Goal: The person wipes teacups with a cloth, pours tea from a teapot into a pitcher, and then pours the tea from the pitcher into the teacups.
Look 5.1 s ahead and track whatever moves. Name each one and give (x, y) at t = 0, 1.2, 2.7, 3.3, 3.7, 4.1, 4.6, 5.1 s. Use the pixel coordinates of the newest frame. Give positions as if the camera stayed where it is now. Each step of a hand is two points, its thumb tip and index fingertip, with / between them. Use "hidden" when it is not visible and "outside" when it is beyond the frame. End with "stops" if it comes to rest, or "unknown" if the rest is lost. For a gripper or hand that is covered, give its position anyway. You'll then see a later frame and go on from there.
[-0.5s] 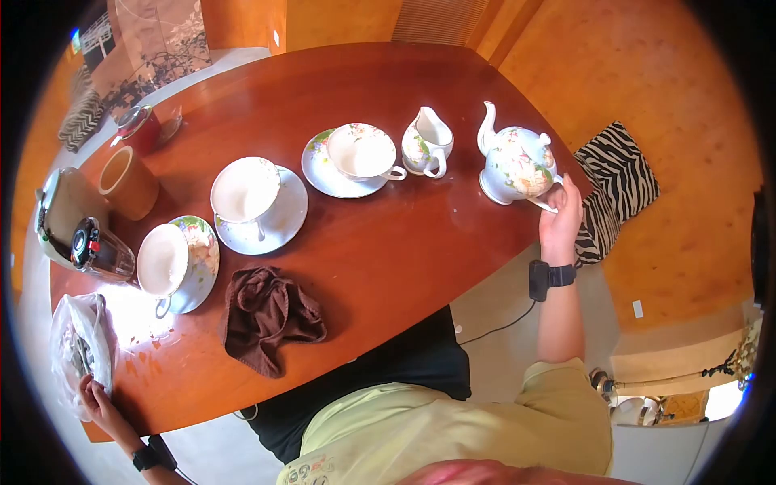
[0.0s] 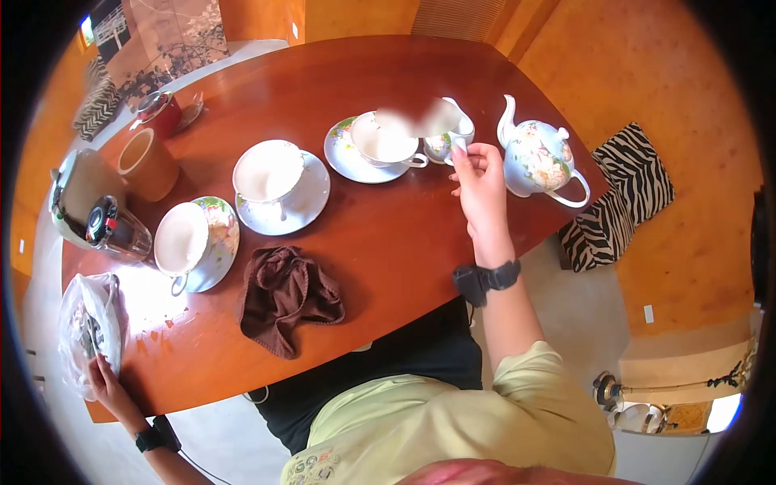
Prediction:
small white floral porcelain pitcher: (446, 131) (450, 129) (395, 109) (332, 123) (326, 120) (326, 116) (241, 154) (208, 175)
right hand: (456, 151)/(467, 151) (462, 99)/(472, 119) (421, 74)/(434, 105) (302, 97)/(323, 102) (294, 95)/(319, 101) (324, 79)/(325, 101) (199, 133)/(226, 139) (151, 186)/(173, 164)

